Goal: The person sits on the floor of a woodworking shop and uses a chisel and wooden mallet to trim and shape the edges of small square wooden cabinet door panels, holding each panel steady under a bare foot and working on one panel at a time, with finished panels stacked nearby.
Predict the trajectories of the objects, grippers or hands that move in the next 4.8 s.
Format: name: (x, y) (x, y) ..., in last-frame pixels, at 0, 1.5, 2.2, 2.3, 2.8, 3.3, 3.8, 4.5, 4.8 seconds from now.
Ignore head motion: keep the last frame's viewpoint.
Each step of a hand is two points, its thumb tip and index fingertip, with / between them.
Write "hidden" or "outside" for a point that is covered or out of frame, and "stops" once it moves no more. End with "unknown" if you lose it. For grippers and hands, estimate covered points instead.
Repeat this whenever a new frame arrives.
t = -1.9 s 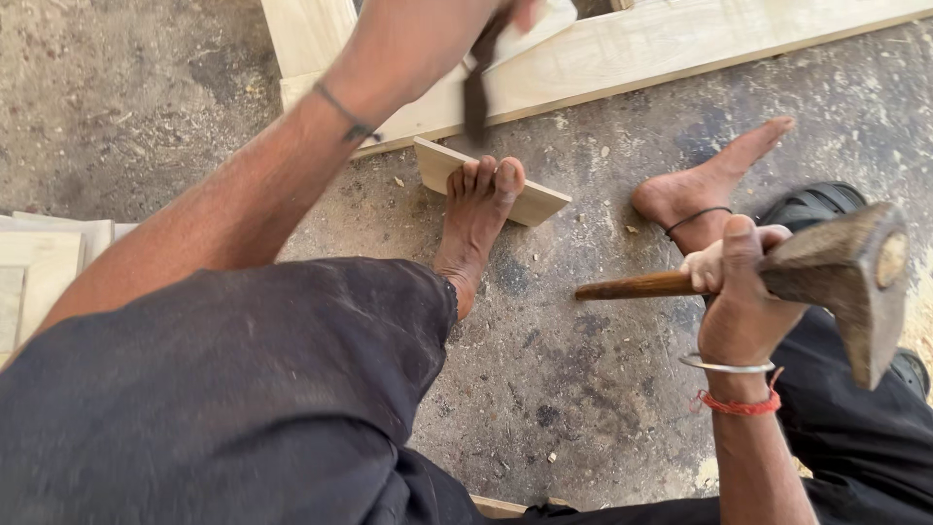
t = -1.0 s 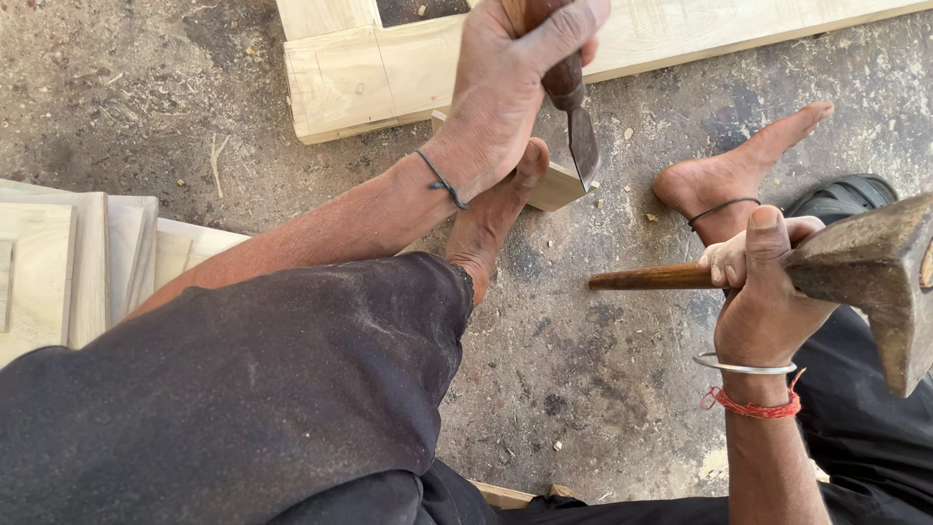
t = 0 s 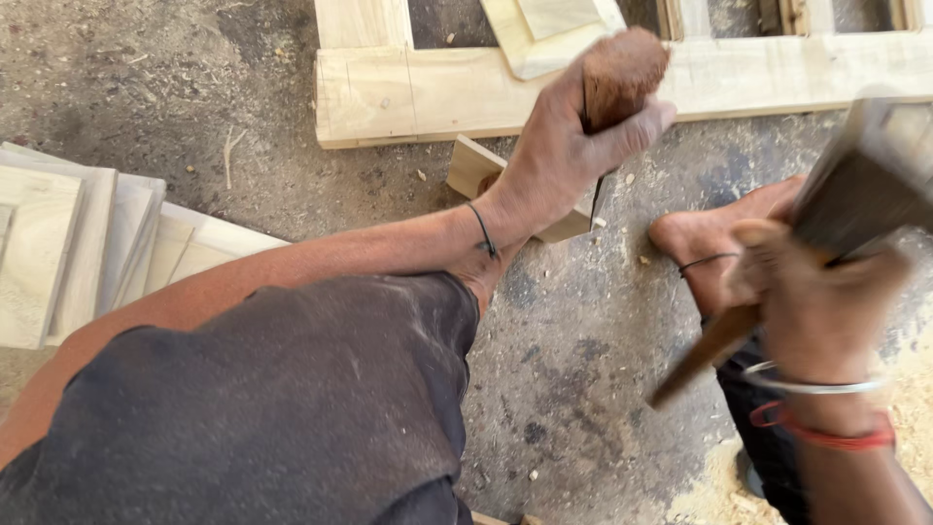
wood-handled chisel: (615, 109) (639, 110) (666, 105) (664, 103) (669, 113) (674, 125) (687, 143) (651, 237) (719, 132)
wood-handled adze hammer: (795, 270) (860, 21) outside outside outside outside (931, 282) (852, 238) (884, 415)
left hand: (664, 128)/(653, 73) (690, 132)/(669, 118) (712, 134)/(718, 95) (705, 132)/(708, 99) (705, 147)/(712, 118) (714, 157)/(728, 119) (710, 183)/(729, 128) (662, 284)/(673, 264) (753, 187)/(770, 113)
right hand: (759, 218)/(785, 225) (826, 75)/(837, 79) (816, 3)/(815, 27) (790, 66)/(804, 66) (823, 101)/(721, 114) (892, 47)/(858, 44) (833, 170)/(721, 124) outside/(911, 183) (814, 169)/(730, 118)

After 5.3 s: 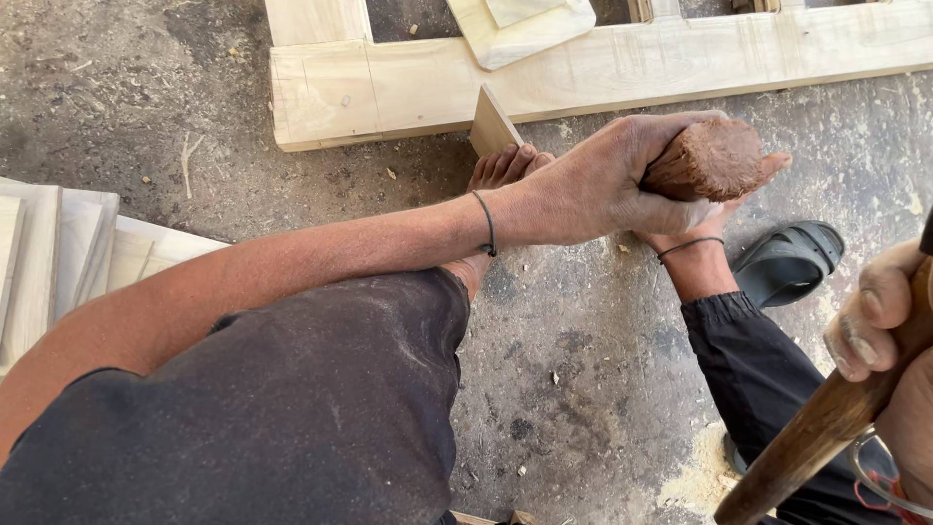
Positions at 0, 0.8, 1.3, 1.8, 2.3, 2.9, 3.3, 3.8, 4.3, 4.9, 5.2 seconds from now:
wood-handled chisel: (682, 172) (683, 249) (685, 154) outside outside outside (599, 7) (588, 7) outside outside outside
wood-handled adze hammer: (860, 386) (805, 299) (822, 379) (761, 361) (735, 337) (726, 280) (726, 228) (690, 68) (744, 196) (750, 212) (717, 56)
left hand: (702, 223)/(738, 133) (693, 307)/(730, 247) (706, 212)/(722, 91) (683, 53)/outside (634, 22)/outside (633, 40)/outside (631, 46)/outside (620, 43)/outside outside (642, 25)/outside (620, 35)/outside
right hand: outside/(886, 330) (743, 305)/(753, 304) (885, 363)/(813, 382) (815, 368)/(825, 291) (772, 299)/(791, 256) (697, 255)/(697, 263) (811, 94)/(757, 170) (659, 39)/(677, 99) (774, 67)/(745, 163) (792, 81)/(738, 133) (691, 31)/(697, 86)

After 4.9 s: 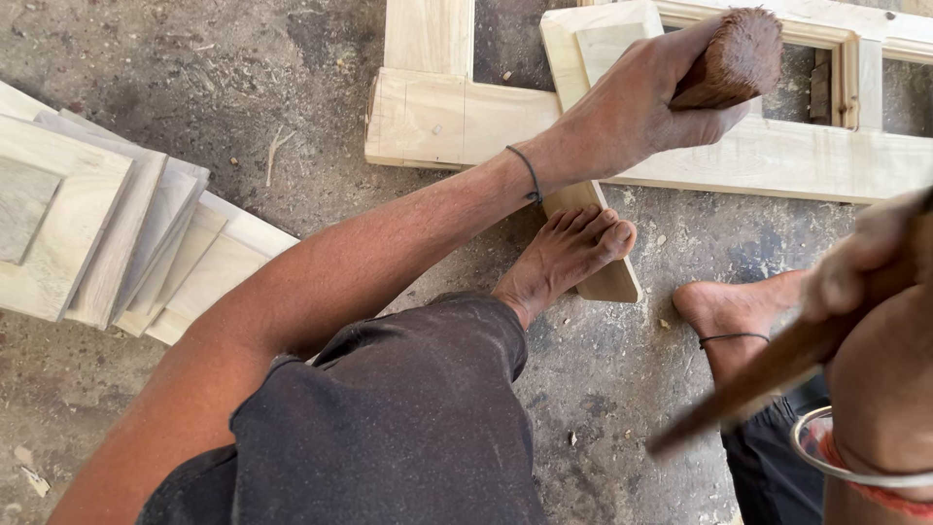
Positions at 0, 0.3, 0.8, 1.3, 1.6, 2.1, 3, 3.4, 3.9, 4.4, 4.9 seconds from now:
wood-handled chisel: (711, 80) (705, 85) (692, 77) (685, 49) (623, 86) (648, 43) (614, 62) (618, 68) (604, 67) (512, 125) (440, 229)
wood-handled adze hammer: (831, 328) (824, 175) (836, 196) (830, 232) (776, 167) (831, 249) (849, 239) (866, 237) (789, 141) (810, 317) (803, 413)
left hand: (742, 124)/(752, 30) (717, 128)/(733, 39) (725, 116)/(735, 19) (721, 83)/(717, 27) (664, 107)/(663, 49) (714, 46)/outside (685, 35)/(661, 28) (710, 21)/(680, 38) (672, 70)/(650, 29) (589, 75)/(565, 52) (478, 224)/(488, 183)
right hand: (903, 217)/(828, 249) (807, 149)/(794, 195) (825, 130)/(799, 194) (869, 58)/(817, 161) (715, 106)/(739, 121) (861, 108)/(828, 186) (888, 19)/(826, 43) (904, 69)/(862, 105) (746, 43)/(758, 66) (830, 272)/(825, 291) (789, 380)/(815, 368)

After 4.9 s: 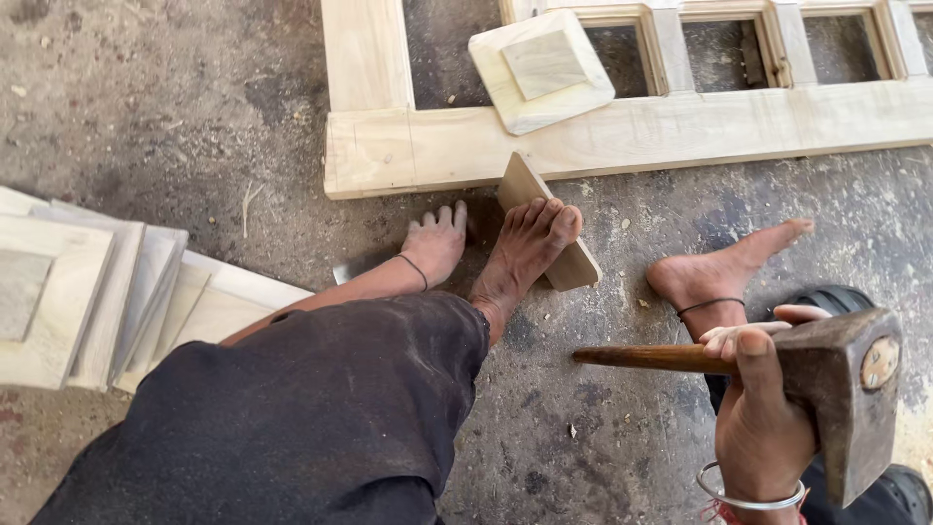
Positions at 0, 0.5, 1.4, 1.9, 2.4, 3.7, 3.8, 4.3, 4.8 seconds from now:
wood-handled adze hammer: (773, 362) (767, 344) (761, 361) (789, 383) (782, 368) (682, 351) (685, 350) (719, 349) (742, 354)
square wooden door panel: (550, 222) (553, 224) (574, 251) (551, 281) (528, 296) (517, 354) stops
square wooden door panel: (20, 295) (20, 295) (20, 295) (20, 295) (20, 295) (20, 295) (20, 295) (20, 296) (413, 189)
left hand: (456, 241)/(458, 201) (536, 182)/(536, 182) (539, 216)/(543, 217) (504, 293)/(512, 285) (504, 303)/(515, 291) (123, 176)/(56, 154) (92, 194)/(36, 189) (57, 215)/outside (364, 101)/(364, 107)
right hand: (751, 332)/(778, 317) (748, 313)/(780, 299) (734, 329)/(767, 308) (778, 353)/(804, 340) (770, 335)/(793, 323) (763, 352)/(747, 367) (765, 356)/(749, 371) (741, 326)/(753, 324) (723, 319)/(750, 310)

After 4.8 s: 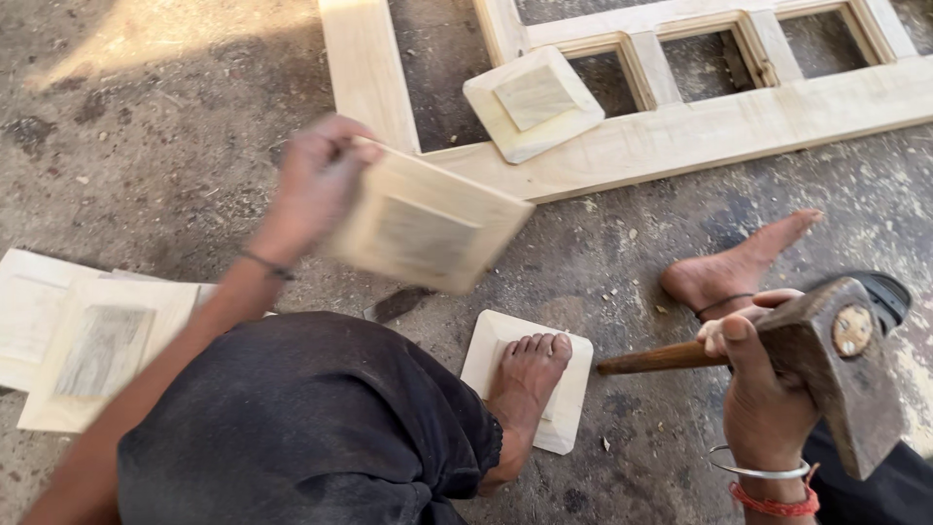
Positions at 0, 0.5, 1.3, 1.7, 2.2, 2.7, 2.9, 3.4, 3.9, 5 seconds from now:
wood-handled chisel: (420, 293) (420, 293) (420, 293) (420, 293) (420, 293) (420, 293) (462, 272) (461, 131) (594, 170) (598, 195)
wood-handled adze hammer: (758, 347) (768, 353) (749, 339) (757, 345) (760, 355) (795, 373) (807, 379) (815, 378) (794, 370) (762, 355)
square wooden door panel: (424, 226) (579, 291) (553, 293) (556, 286) (553, 274) stops
left hand: (376, 153)/(376, 158) (502, 262)/(505, 247) (520, 292)/(558, 251) (531, 291)/(563, 248) (517, 279)/(562, 239) (518, 282)/(554, 240) (519, 287)/(543, 248) (492, 116)/(477, 99) (626, 187)/(624, 137) (642, 210)/(638, 171)
right hand: (734, 314)/(761, 303) (744, 321)/(765, 306) (717, 311)/(748, 293) (727, 314)/(754, 300) (727, 327)/(751, 312) (768, 340)/(786, 328) (781, 349)/(796, 335) (790, 357)/(806, 345) (784, 352)/(806, 339) (726, 327)/(751, 309)

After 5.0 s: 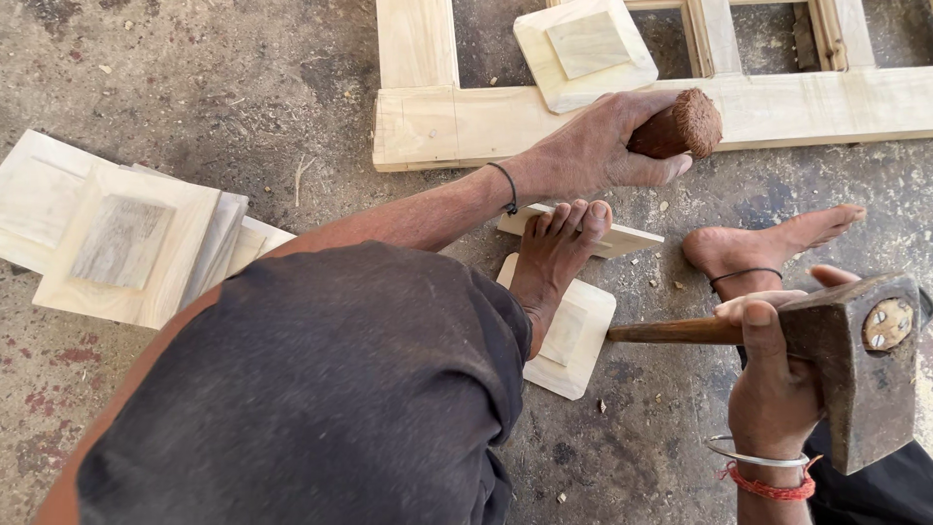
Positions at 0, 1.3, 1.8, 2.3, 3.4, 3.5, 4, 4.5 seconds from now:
wood-handled chisel: (653, 139) (656, 137) (641, 152) (639, 167) (636, 159) (639, 162) (639, 160) (655, 162)
wood-handled adze hammer: (787, 332) (772, 288) (792, 381) (713, 347) (711, 310) (715, 312) (795, 365) (801, 363)
square wooden door panel: (558, 327) (558, 327) (558, 327) (558, 327) (558, 327) (556, 328) (676, 410) (720, 440)
left hand: (687, 171)/(690, 130) (677, 178)/(706, 118) (661, 183)/(676, 142) (651, 197)/(673, 154) (648, 190)/(664, 154) (649, 193)/(666, 157) (656, 192)/(669, 156) (672, 200)/(700, 150)
right hand: (756, 300)/(784, 286) (811, 221)/(775, 260) (781, 369)/(818, 332) (700, 342)/(756, 297) (726, 280)/(754, 275) (733, 283)/(765, 275) (763, 332)/(789, 334) (770, 329)/(820, 323)

